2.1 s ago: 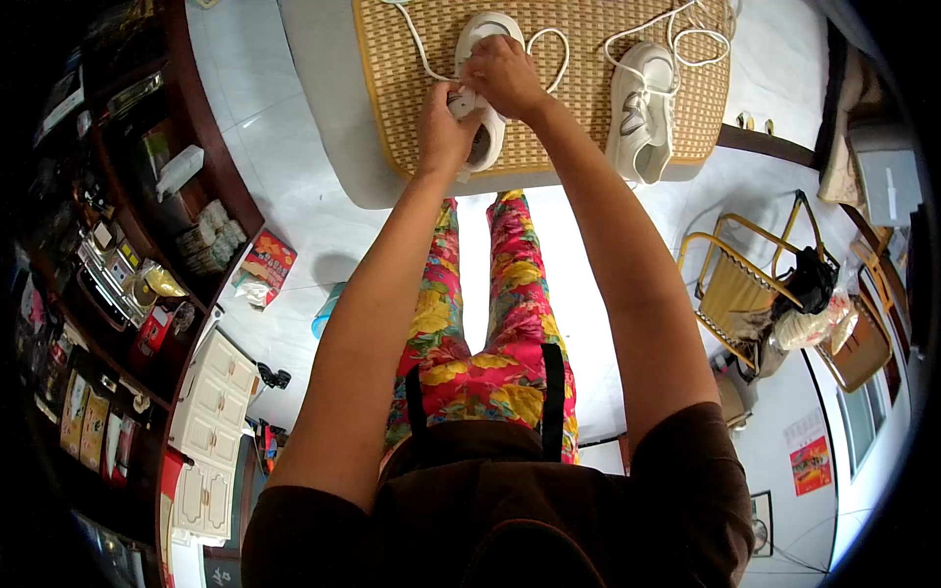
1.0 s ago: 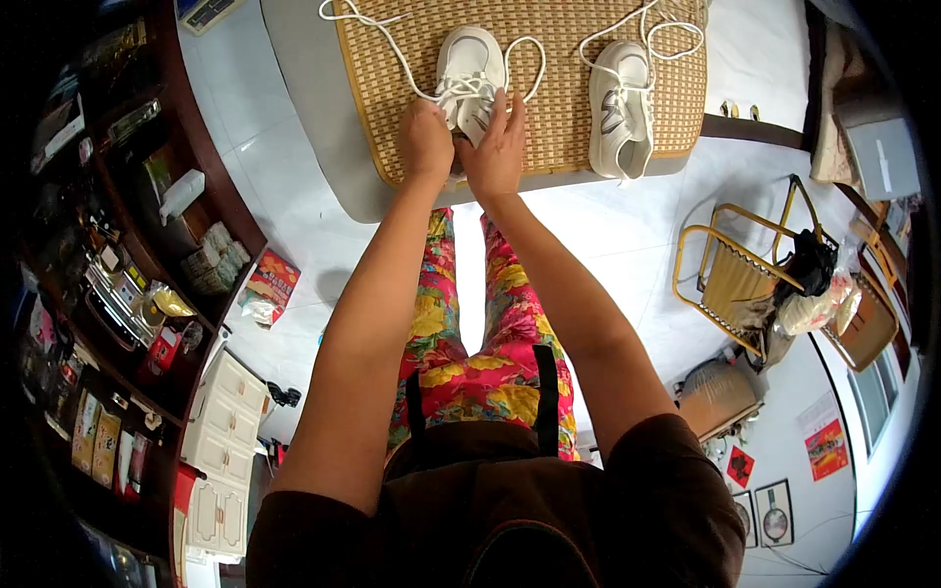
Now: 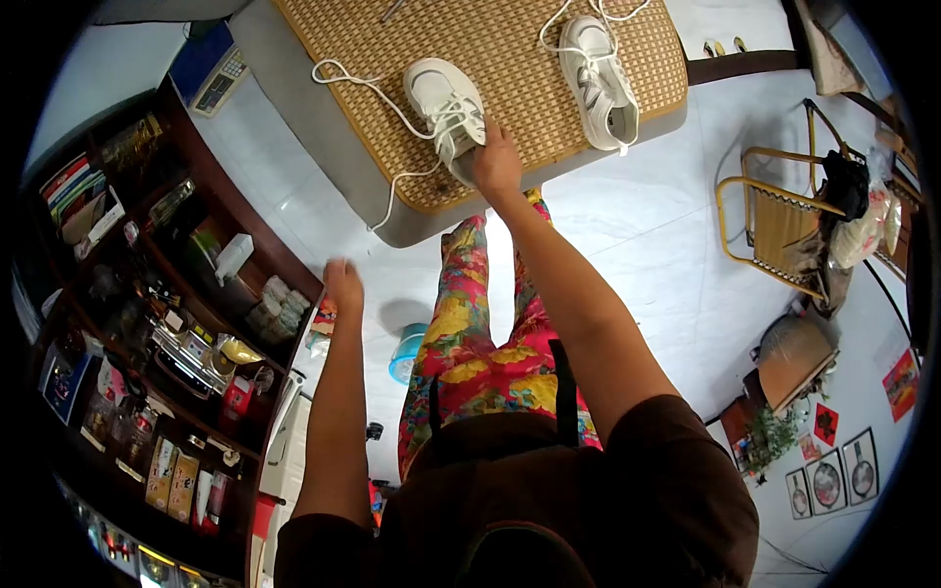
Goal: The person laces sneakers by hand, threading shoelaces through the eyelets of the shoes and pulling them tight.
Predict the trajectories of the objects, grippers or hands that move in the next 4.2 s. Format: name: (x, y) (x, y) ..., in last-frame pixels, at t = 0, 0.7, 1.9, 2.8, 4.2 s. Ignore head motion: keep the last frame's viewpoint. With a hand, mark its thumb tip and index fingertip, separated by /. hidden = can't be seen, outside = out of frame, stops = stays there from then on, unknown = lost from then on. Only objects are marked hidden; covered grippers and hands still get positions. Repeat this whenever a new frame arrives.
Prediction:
white sneaker: (451, 119) (454, 118) (457, 117) (457, 121) (475, 116)
white shoelace: (440, 129) (413, 122) (432, 124) (463, 118) (467, 108)
left hand: (347, 261)/(344, 265) (254, 105)/(259, 100) (338, 67)/(341, 64) (462, 99)/(464, 99) (473, 141)/(430, 98)
right hand: (481, 144)/(489, 117) (485, 138)/(490, 122) (485, 131)/(487, 121) (485, 145)/(485, 126) (491, 128)/(498, 129)

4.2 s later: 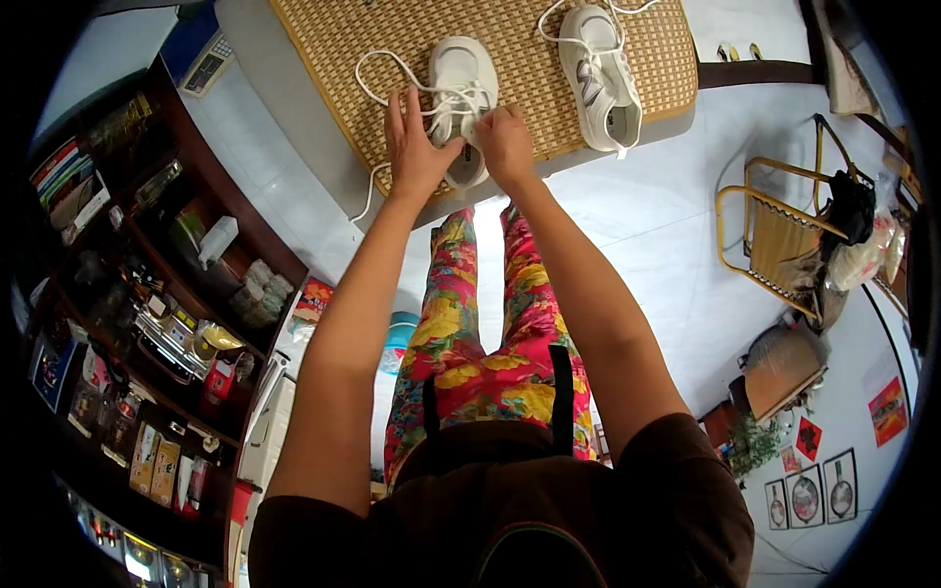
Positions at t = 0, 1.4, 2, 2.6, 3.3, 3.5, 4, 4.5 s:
white shoelace: (453, 100) (479, 125) (478, 126) (454, 108) (455, 109) (453, 110) (440, 139) (445, 143)
left hand: (457, 136)/(412, 88) (435, 148)/(413, 128) (434, 146)/(430, 134) (428, 138)/(435, 136) (425, 134)/(433, 133) (428, 128)/(434, 129) (275, 202)/(270, 206) (334, 251)/(325, 249)
right hand: (478, 122)/(487, 124) (672, 258)/(668, 260) (761, 99)/(753, 100) (446, 128)/(450, 124) (444, 134)/(451, 135) (451, 142)/(458, 125) (491, 154)/(526, 119) (490, 156)/(498, 138)

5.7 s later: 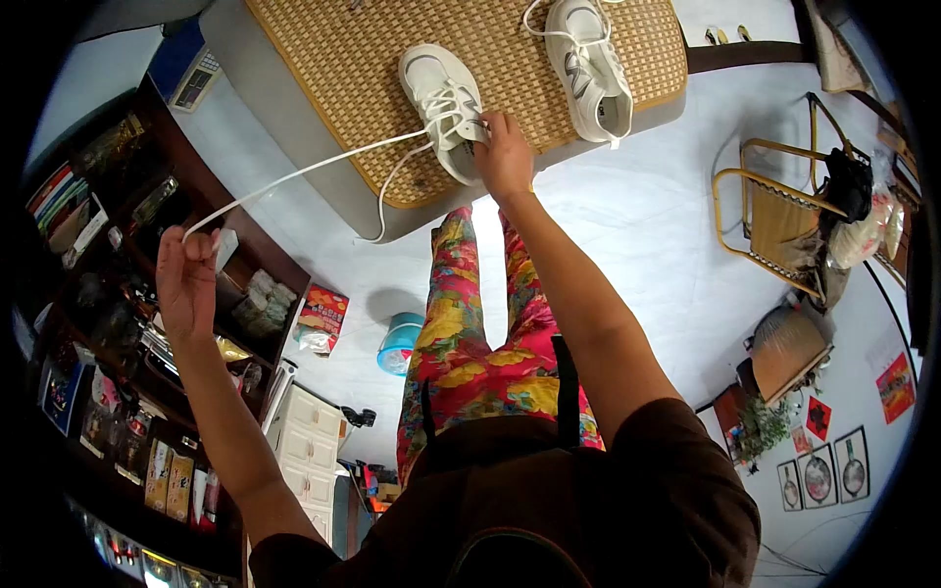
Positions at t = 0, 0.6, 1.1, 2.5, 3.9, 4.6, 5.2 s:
white shoelace: (421, 134) (420, 130) (418, 131) (436, 112) (440, 109) (435, 108) (460, 125)
left hand: (171, 249)/(178, 237) (106, 289)/(109, 256) (129, 241)/(138, 215) (458, 130)/(459, 134) (455, 131)/(463, 135) (457, 136)/(455, 135) (433, 162)/(394, 155)
right hand: (480, 141)/(484, 119) (473, 136)/(477, 128) (473, 135)/(474, 125) (475, 130)/(478, 122) (477, 137)/(473, 125) (463, 116)/(469, 117) (709, 118)/(703, 118)

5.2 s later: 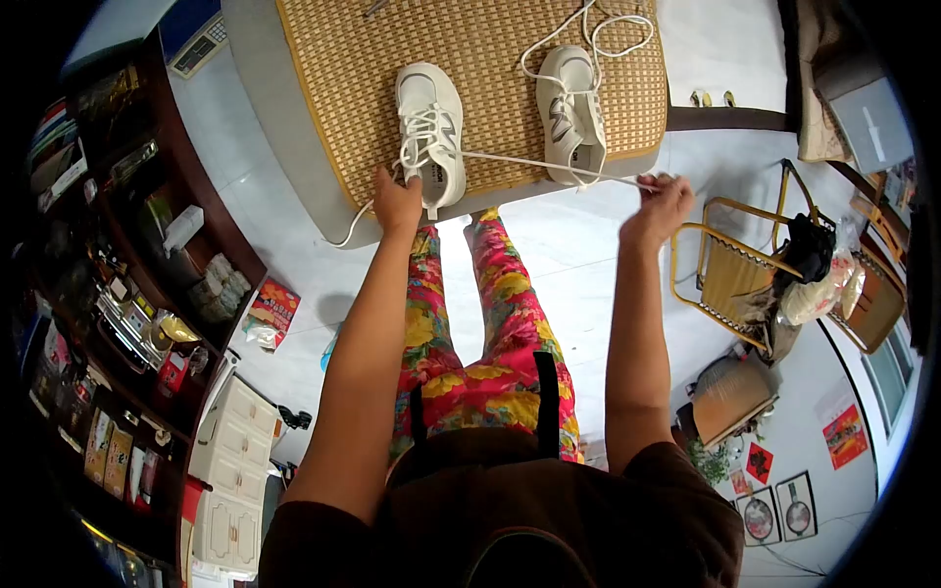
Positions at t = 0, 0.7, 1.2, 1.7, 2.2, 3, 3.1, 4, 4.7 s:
white sneaker: (431, 134) (357, 62) hidden hidden hidden hidden hidden hidden hidden
white shoelace: (448, 148) (364, 115) hidden hidden hidden hidden hidden hidden hidden
left hand: (414, 178)/(378, 164) (308, 382)/(189, 316) unknown
right hand: (678, 178)/(673, 177) (411, 478)/(364, 402) unknown

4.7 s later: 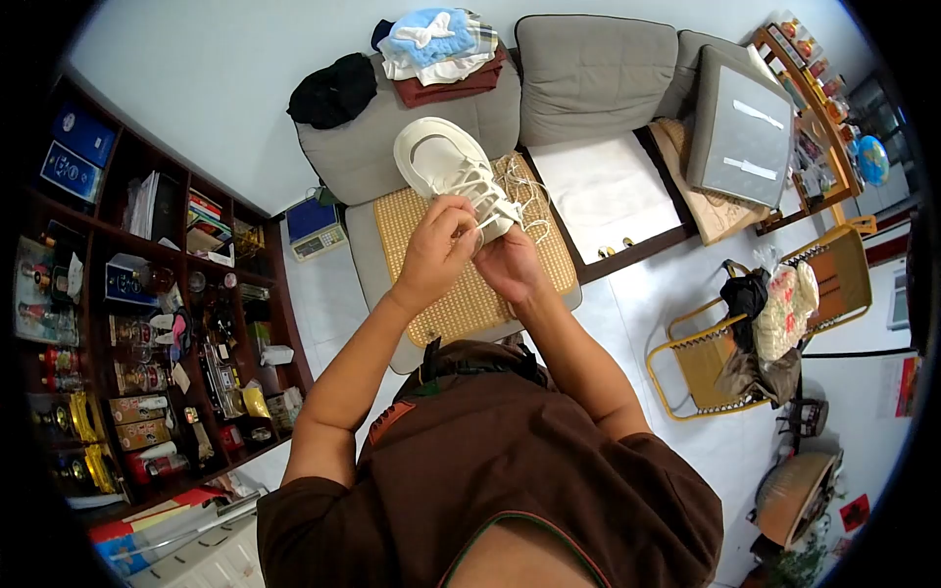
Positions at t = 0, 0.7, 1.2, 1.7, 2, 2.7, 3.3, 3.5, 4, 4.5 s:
white sneaker: (454, 178) (459, 181) (436, 205) (442, 205) (446, 199) (435, 230) (423, 259) (429, 273) (426, 244) (426, 244)
white shoelace: (475, 191) (477, 195) (448, 216) (455, 221) (458, 213) (450, 241) (430, 261) (430, 269) (424, 239) (424, 239)
left hand: (474, 234)/(470, 229) (474, 254)/(472, 225) (384, 164)/(384, 152) (385, 168)/(390, 156) (394, 162)/(410, 159) (408, 182)/(413, 181) (364, 209)/(365, 212) (374, 262)/(374, 269) (376, 302)/(377, 308) (450, 296)/(449, 300)
right hand: (495, 213)/(475, 195) (499, 218)/(473, 203) (479, 235)/(454, 221) (475, 232)/(452, 221) (483, 221)/(457, 210) (491, 242)/(472, 238) (447, 255)/(435, 255) (436, 260)/(428, 260) (454, 282)/(450, 285) (528, 280)/(534, 274)

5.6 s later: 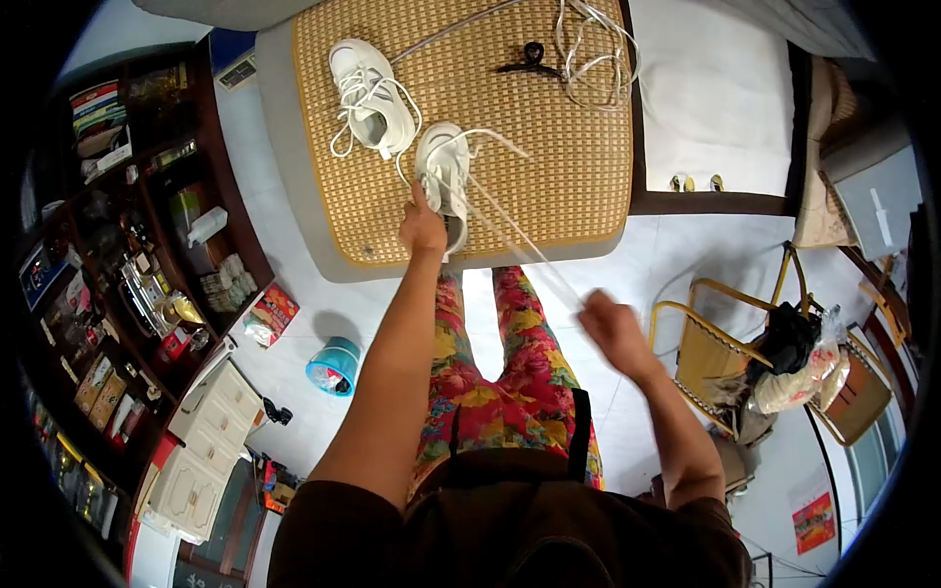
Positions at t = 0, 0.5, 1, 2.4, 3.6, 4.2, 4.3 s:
white shoelace: (507, 220) (782, 345) (555, 105) (507, 172) (543, 152) (546, 156) (549, 161)
left hand: (429, 213)/(415, 182) (435, 213)/(424, 181) (440, 219)/(427, 213) (452, 228)/(463, 225) (445, 189)/(435, 177) (435, 186)/(436, 178) (435, 187)/(435, 178)
right hand: (580, 319)/(592, 317) (801, 337)/(798, 346) (595, 256)/(594, 241) (458, 190)/(450, 199) (446, 165)/(445, 162) (447, 170)/(451, 166) (447, 177)/(453, 175)

